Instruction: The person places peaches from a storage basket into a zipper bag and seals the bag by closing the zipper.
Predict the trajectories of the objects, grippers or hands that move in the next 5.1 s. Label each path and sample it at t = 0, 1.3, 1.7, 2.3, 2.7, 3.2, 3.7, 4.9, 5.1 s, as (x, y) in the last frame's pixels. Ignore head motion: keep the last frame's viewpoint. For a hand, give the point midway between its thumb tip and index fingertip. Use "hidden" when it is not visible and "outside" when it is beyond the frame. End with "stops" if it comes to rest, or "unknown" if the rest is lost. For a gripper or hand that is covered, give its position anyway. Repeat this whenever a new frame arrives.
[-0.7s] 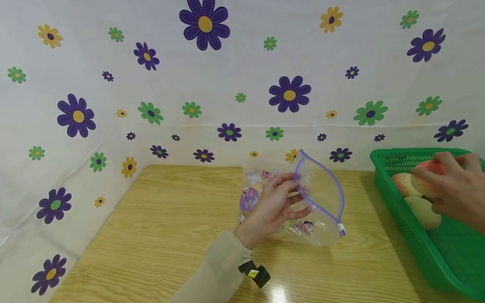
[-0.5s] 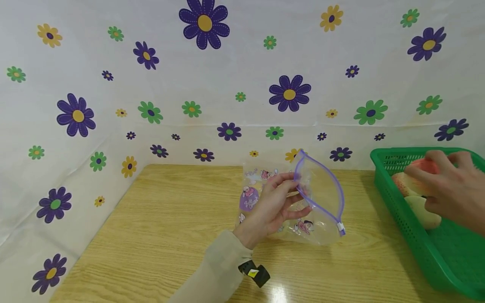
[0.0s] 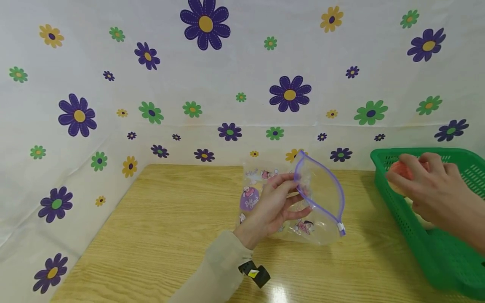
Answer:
clear zipper bag with purple zip and cartoon print: (296, 205) (296, 205) (296, 207) (296, 206) (291, 206) (290, 203) (292, 193) (301, 206) (300, 207)
red-blushed peach: (402, 178) (339, 174) (327, 181) (328, 186) (319, 193) (312, 204) (288, 202) (293, 203) (292, 203)
left hand: (289, 177) (290, 179) (291, 180) (292, 179) (286, 177) (279, 165) (282, 149) (266, 167) (244, 185)
right hand: (386, 187) (322, 181) (313, 188) (313, 187) (309, 195) (309, 200) (311, 185) (324, 204) (326, 203)

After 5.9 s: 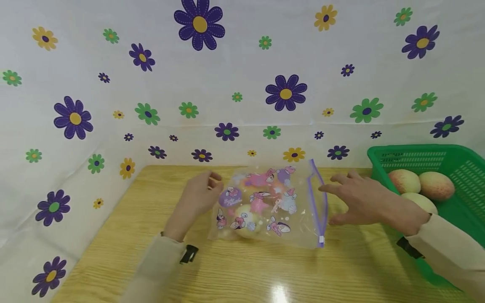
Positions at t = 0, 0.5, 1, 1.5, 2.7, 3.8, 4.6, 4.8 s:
red-blushed peach: (263, 200) (264, 202) (265, 203) (274, 199) stops
right hand: (311, 204) (321, 202) (339, 184) (372, 176) (397, 207) (404, 201) (409, 196) (411, 195)

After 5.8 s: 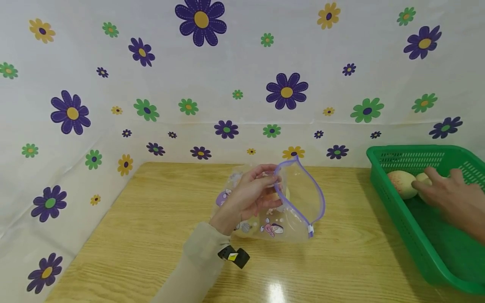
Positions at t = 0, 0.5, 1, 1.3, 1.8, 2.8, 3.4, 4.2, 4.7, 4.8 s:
pale yellow peach with red patch: (430, 187) (442, 175) (440, 174) (436, 172) (429, 170) (400, 172) (389, 171) (375, 174) (361, 176) (358, 178)
right hand: (411, 192) (419, 178) (418, 176) (409, 175) (401, 177) (380, 180) (373, 181) (360, 181) (346, 183) (343, 184)

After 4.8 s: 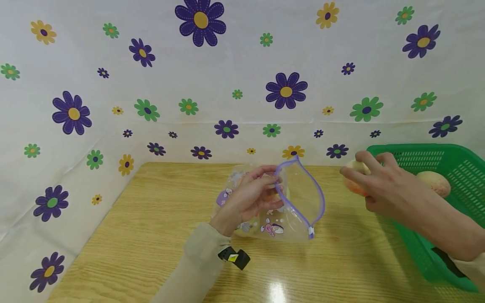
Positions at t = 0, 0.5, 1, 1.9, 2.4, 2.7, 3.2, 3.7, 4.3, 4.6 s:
clear zipper bag with purple zip and cartoon print: (275, 205) (275, 205) (274, 205) (273, 205) (267, 203) (264, 204) (263, 204) (261, 198) (265, 206) (265, 208)
pale yellow peach with red patch: (358, 177) (341, 182) (331, 184) (313, 191) (300, 204) (295, 206) (288, 209) (279, 209) (284, 219) (284, 222)
left hand: (269, 171) (269, 172) (269, 172) (267, 172) (256, 171) (251, 171) (246, 169) (245, 159) (256, 172) (259, 177)
right hand: (343, 182) (325, 189) (315, 191) (296, 197) (284, 209) (280, 212) (280, 206) (279, 199) (286, 209) (287, 213)

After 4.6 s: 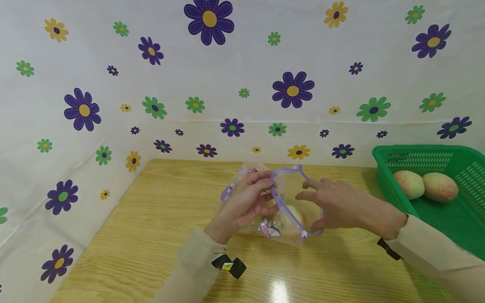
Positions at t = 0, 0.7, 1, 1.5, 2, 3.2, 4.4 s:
right hand: (291, 211) (297, 205) (302, 202) (317, 196) (337, 189) (375, 178) (407, 179)

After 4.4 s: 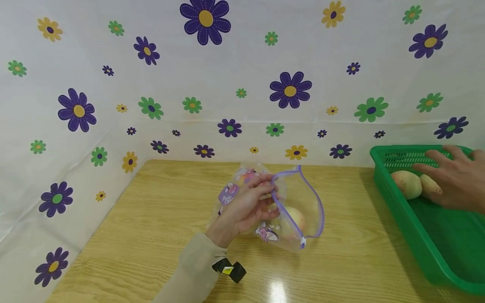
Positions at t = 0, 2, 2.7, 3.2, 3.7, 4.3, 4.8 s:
speckled pink and yellow peach: (436, 187) hidden hidden (449, 174) (446, 170) stops

